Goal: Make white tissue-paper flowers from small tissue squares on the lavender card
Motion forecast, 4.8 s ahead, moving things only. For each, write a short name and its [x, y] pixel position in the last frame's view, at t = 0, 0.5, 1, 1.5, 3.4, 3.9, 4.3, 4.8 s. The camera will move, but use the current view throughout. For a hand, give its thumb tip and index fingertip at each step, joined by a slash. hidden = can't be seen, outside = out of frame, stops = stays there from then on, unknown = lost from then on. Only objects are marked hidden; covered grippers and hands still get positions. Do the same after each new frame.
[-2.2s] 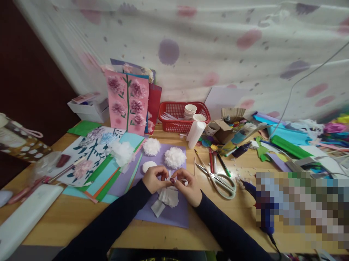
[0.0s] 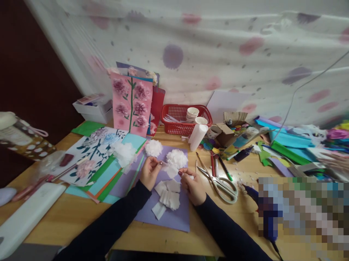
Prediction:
small white tissue square: [170, 170] [178, 174] [175, 175] [174, 176] [175, 171] stops
left hand: [162, 164]/[158, 164] [174, 175]/[176, 172] [175, 177]/[168, 178] [174, 181]/[170, 180] [174, 173]/[169, 168] [169, 171]/[169, 170] [171, 171]/[168, 168] [172, 171]/[175, 172]
right hand: [179, 172]/[180, 174] [178, 172]/[177, 175] [176, 175]/[175, 177] [174, 178]/[173, 179] [179, 172]/[177, 177] [177, 174]/[177, 176] stops

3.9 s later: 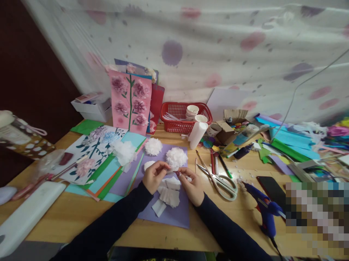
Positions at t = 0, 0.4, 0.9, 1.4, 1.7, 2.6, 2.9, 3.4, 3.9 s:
small white tissue square: [174, 169] [173, 169] [174, 170] [175, 172] [174, 172] [174, 171] [174, 171] [168, 164] [172, 167]
left hand: [169, 169]/[168, 168] [171, 169]/[168, 166] [171, 169]/[175, 170] [172, 173]/[174, 171] [171, 172]/[173, 171] [171, 173]/[174, 172] [171, 173]/[174, 173] [161, 162]/[164, 162] [166, 166]/[167, 164]

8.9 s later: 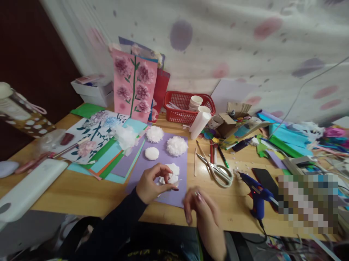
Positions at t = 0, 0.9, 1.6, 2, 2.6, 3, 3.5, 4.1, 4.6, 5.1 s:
small white tissue square: [170, 183] [176, 190] [173, 191] [172, 194] [171, 190] [172, 190] [171, 186] [171, 188] [171, 185] [174, 190]
left hand: [177, 186]/[171, 175] [172, 188]/[170, 175] [174, 198]/[173, 181] [171, 192]/[168, 186] [166, 187]/[167, 182] [168, 189]/[172, 188] [167, 182]/[167, 183] [171, 188]/[177, 184] [164, 177]/[167, 176] [168, 188]/[177, 184]

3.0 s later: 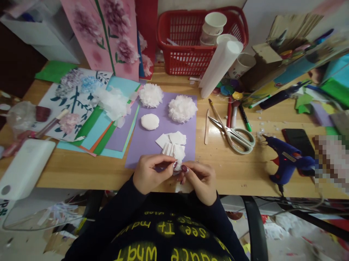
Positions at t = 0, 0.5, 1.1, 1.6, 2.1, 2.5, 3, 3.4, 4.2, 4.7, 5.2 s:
small white tissue square: [178, 165] [176, 161] [177, 163] [176, 159] [180, 165] [180, 166] [177, 156] [162, 150] [110, 117] [123, 119] [123, 119]
small white tissue square: hidden hidden hidden hidden hidden hidden hidden [177, 169] [177, 169] [181, 163] [175, 164]
left hand: [173, 165]/[178, 163] [171, 157]/[171, 158] [176, 164]/[183, 159] [167, 152]/[170, 150] [172, 164]/[183, 160] [175, 167]/[184, 159] [166, 157]/[171, 152] [156, 152]/[154, 147] [113, 123]/[115, 114] [178, 170]/[179, 159] [174, 166]/[167, 168]
right hand: [183, 167]/[176, 171] [185, 166]/[180, 173] [185, 164]/[178, 169] [186, 164]/[178, 170] [186, 166]/[179, 167] [183, 166]/[179, 165] [185, 164]/[182, 166] [187, 164]/[184, 164] [189, 170]/[190, 167] [188, 168]/[190, 173] [178, 170]/[179, 171]

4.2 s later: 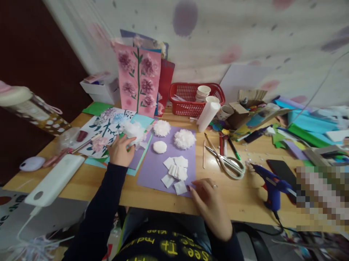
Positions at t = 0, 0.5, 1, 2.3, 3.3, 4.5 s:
small white tissue square: [133, 141] [141, 143] stops
small white tissue square: [181, 188] [184, 182] [178, 184] [180, 191] [181, 189] [178, 186]
left hand: [134, 146]/[137, 139] [182, 183]/[183, 175] [179, 182]/[173, 183] [178, 185]/[176, 180] [177, 182]/[175, 180] [177, 180]/[174, 177]
right hand: [190, 187]/[191, 186] [190, 182]/[191, 187] [182, 184]/[182, 185] [184, 185]/[184, 194] [185, 184]/[184, 192] [183, 183]/[180, 191]

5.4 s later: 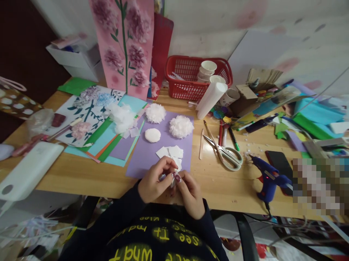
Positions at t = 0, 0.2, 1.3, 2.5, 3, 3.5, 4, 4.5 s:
left hand: [175, 174]/[175, 170] [175, 170]/[177, 168] [165, 169]/[167, 158] [164, 168]/[165, 159] [178, 177]/[179, 167] [178, 177]/[179, 166] [178, 178]/[178, 166] [180, 179]/[176, 165]

